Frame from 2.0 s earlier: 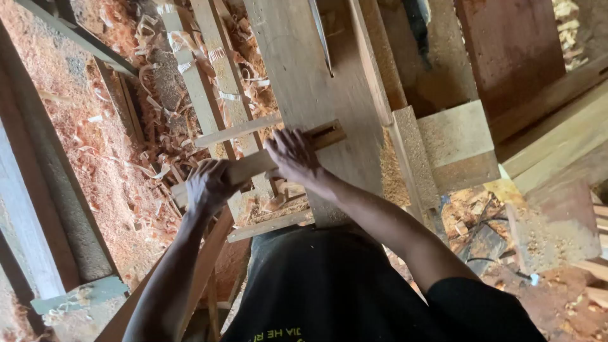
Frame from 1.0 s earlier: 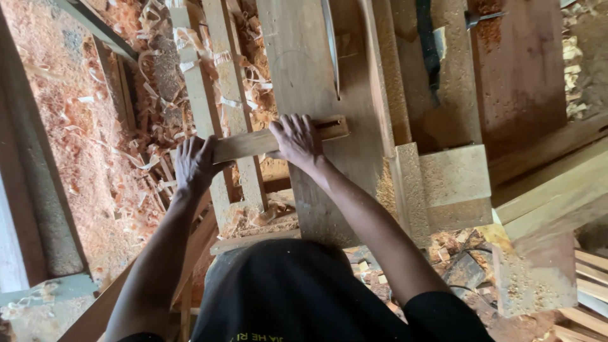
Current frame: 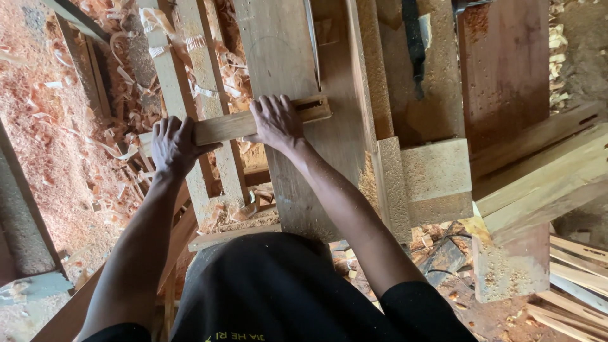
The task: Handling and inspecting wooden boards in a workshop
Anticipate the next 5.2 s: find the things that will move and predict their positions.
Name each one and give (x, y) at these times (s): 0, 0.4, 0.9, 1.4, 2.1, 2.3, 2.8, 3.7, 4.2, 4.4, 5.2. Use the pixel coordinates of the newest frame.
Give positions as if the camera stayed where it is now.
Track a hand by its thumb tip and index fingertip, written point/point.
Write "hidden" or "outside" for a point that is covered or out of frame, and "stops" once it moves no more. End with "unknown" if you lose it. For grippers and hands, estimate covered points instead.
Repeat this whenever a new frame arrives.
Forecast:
short pale wooden board with a slotted end: (235, 125) (233, 120) (232, 118) (232, 117) (228, 115) (228, 114) (230, 111) (232, 105) stops
left hand: (217, 148)/(190, 128) (215, 142)/(188, 122) (216, 138)/(187, 118) (217, 138)/(188, 117) (217, 132)/(183, 116) (216, 133)/(184, 114) (213, 131)/(187, 108) (212, 127)/(185, 105) (213, 126)/(187, 103) stops
right hand: (243, 137)/(255, 109) (242, 128)/(256, 102) (239, 126)/(255, 99) (240, 122)/(255, 99) (233, 132)/(252, 90) (231, 130)/(252, 87) (241, 122)/(252, 91) (240, 117)/(254, 86) (241, 112)/(253, 83) stops

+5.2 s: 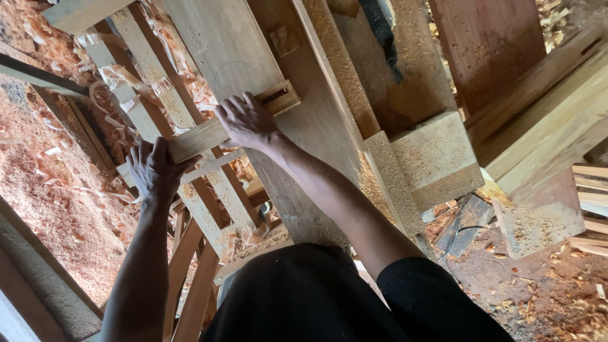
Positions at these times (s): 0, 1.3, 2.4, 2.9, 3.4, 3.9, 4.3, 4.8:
short pale wooden board with a slotted end: (208, 135) (207, 131) (201, 126) (200, 123) (197, 121) (196, 119) (195, 116) (194, 112)
left hand: (198, 161)/(166, 147) (197, 157)/(165, 144) (192, 153)/(162, 139) (194, 150)/(159, 129) (191, 148)/(158, 127) (191, 145)/(156, 123) (188, 144)/(157, 129) (187, 140)/(156, 125)
right hand: (222, 141)/(222, 111) (221, 137)/(222, 109) (215, 133)/(216, 103) (207, 139)/(215, 91) (208, 136)/(215, 87) (206, 134)/(215, 89) (214, 125)/(212, 93) (206, 122)/(210, 88)

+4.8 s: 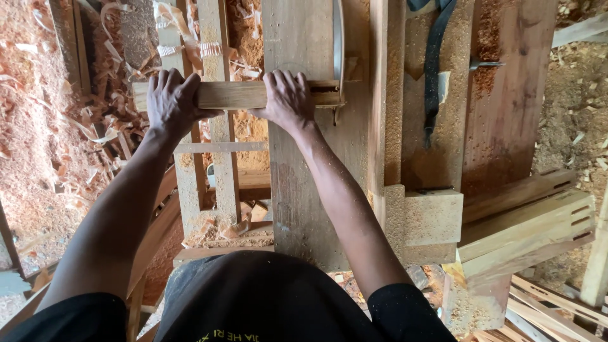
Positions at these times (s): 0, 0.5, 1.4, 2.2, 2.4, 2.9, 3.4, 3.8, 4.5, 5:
short pale wooden board with a slotted end: (238, 95) (239, 112) (249, 135) (247, 126) (248, 123) (249, 120) (249, 115) (250, 112) (246, 134) (249, 133)
left hand: (216, 116)/(195, 89) (214, 129)/(194, 105) (230, 151)/(204, 129) (225, 145)/(202, 120) (225, 141)/(201, 117) (230, 137)/(202, 114) (228, 133)/(202, 110) (231, 129)/(204, 106) (231, 152)/(206, 129) (232, 152)/(205, 129)
right hand: (247, 110)/(267, 82) (249, 125)/(265, 99) (253, 148)/(268, 122) (254, 141)/(269, 116) (254, 140)/(270, 114) (253, 135)/(269, 108) (254, 131)/(270, 101) (256, 130)/(271, 101) (254, 145)/(266, 120) (254, 147)/(269, 121)

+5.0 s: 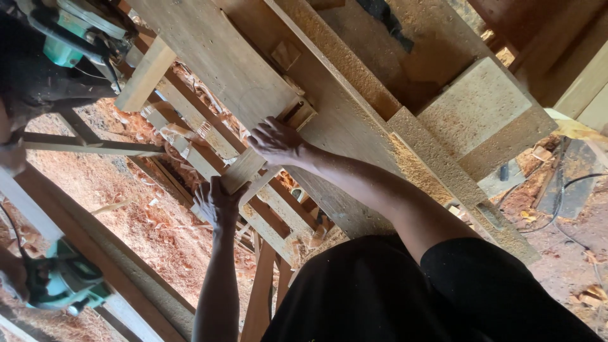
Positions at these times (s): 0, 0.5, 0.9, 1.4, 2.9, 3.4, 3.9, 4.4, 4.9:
short pale wooden board with a slotted end: (252, 161) (249, 156) (248, 153) (247, 151) (221, 180) (220, 210) (270, 226) (283, 247) (283, 269)
left hand: (251, 183)/(223, 182) (247, 178)/(220, 178) (246, 176)/(217, 176) (245, 175)/(216, 173) (213, 202)/(177, 207) (259, 247)/(209, 231) (281, 228)/(272, 207) (275, 235)/(292, 235) (282, 243)/(297, 244)
right hand: (266, 167)/(256, 141) (263, 160)/(251, 134) (261, 159)/(252, 132) (261, 158)/(252, 131) (242, 185)/(232, 154) (281, 283)/(287, 280) (278, 272)/(273, 259) (295, 264)/(267, 253) (269, 319)/(262, 319)

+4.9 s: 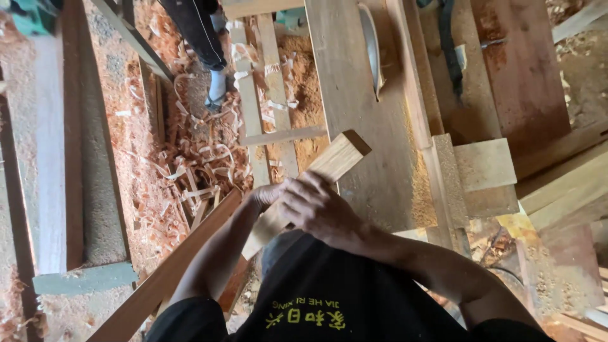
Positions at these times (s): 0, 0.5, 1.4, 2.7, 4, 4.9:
short pale wooden board with a slotted end: (299, 193) (259, 141) (231, 151) (254, 184) (235, 182) (263, 221)
left hand: (295, 182)/(303, 193) (242, 145)/(249, 130) (204, 143)/(245, 141) (227, 201)/(270, 186) (253, 211)/(225, 195) (271, 241)/(254, 218)
right hand: (287, 210)/(283, 206) (287, 217)/(288, 214) (316, 206)/(314, 173) (293, 169)/(301, 137) (276, 193)/(278, 160) (296, 215)/(293, 212)

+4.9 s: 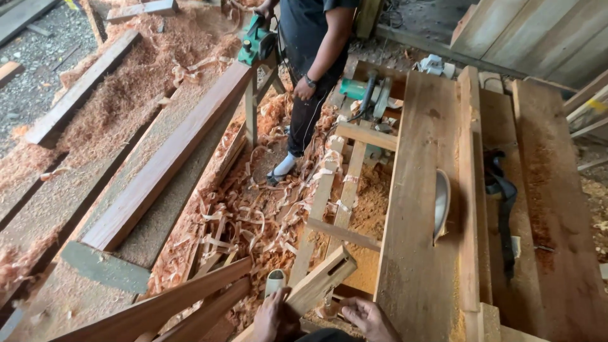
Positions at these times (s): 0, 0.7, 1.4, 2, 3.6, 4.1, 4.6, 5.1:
short pale wooden board with a slotted end: (296, 300) outside outside (240, 246) outside outside outside outside
left hand: (294, 327)/(290, 292) outside outside (251, 245)/(239, 247) outside outside outside outside
right hand: (343, 310)/(338, 306) outside outside outside/(338, 341) outside unknown

